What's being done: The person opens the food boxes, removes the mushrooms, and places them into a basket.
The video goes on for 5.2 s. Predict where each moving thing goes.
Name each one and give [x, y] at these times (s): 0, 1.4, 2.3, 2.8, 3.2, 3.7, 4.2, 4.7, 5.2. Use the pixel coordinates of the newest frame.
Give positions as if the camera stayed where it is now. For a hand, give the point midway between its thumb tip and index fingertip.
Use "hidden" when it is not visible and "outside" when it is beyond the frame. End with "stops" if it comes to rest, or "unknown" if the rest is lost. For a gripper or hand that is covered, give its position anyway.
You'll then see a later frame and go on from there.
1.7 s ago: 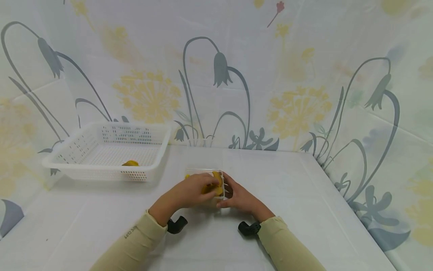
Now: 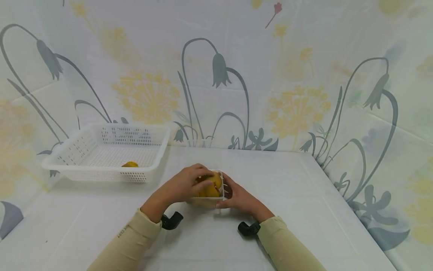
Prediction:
yellow toy mushroom: [212, 181] [175, 157] [148, 147] [140, 150] [140, 152] [143, 156] [144, 159] stops
left hand: [215, 180] [179, 149] [148, 138] [142, 140] [142, 143] [146, 148] [150, 151] [151, 152] [161, 152]

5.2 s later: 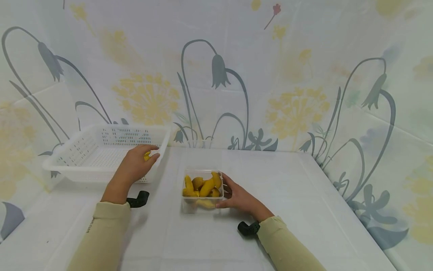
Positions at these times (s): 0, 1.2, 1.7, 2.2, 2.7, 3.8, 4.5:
left hand: [161, 152] [192, 170] [197, 179] [199, 186] [198, 191] stops

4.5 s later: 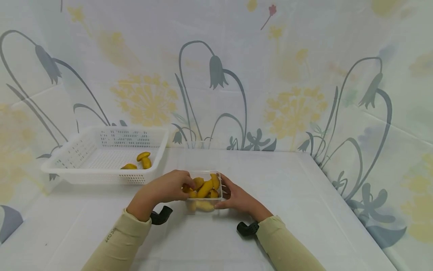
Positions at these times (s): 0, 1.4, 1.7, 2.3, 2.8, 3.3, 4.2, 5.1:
yellow toy mushroom with brown cap: [188, 187] [183, 168] [175, 164] [158, 155] [145, 152] [136, 153] [121, 160] [116, 162]
left hand: [195, 194] [187, 177] [180, 172] [164, 161] [153, 157] [143, 157] [126, 159] [120, 160]

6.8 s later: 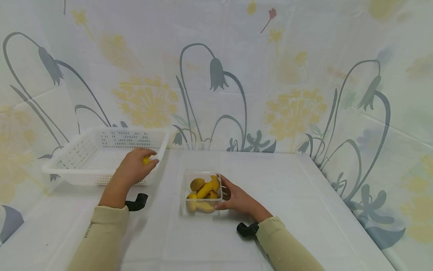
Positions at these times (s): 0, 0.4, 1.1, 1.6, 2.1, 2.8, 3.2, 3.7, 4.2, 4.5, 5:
yellow toy mushroom with brown cap: [197, 184] [197, 184] [197, 184] [197, 184] [197, 184] [199, 185] [199, 186] [199, 187] [198, 185] [197, 183] [191, 177]
left hand: [160, 158] [170, 161] [191, 171] [199, 177] [206, 183] [206, 187] [204, 187] [203, 188] [204, 185] [201, 183] [193, 176]

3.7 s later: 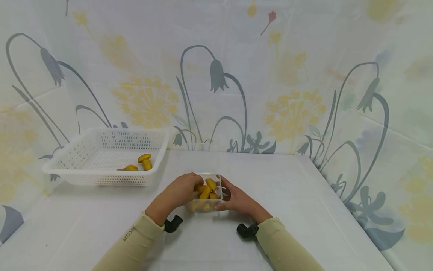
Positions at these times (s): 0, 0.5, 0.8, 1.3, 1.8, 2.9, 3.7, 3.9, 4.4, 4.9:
yellow toy mushroom with brown cap: [199, 187] [199, 186] [197, 183] [191, 177] [181, 168] [155, 152] [147, 152] [147, 153] [147, 157] hidden
left hand: [204, 189] [204, 186] [201, 184] [193, 177] [183, 167] [156, 152] [148, 152] [148, 154] [149, 158] [151, 159]

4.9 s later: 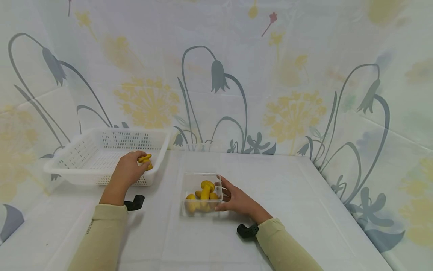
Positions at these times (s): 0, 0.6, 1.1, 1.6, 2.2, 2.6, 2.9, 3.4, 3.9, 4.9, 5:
left hand: [151, 159] [157, 158] [166, 159] [178, 163] [188, 168] [195, 172] [200, 176] [206, 182] [212, 186] [213, 191] [213, 191]

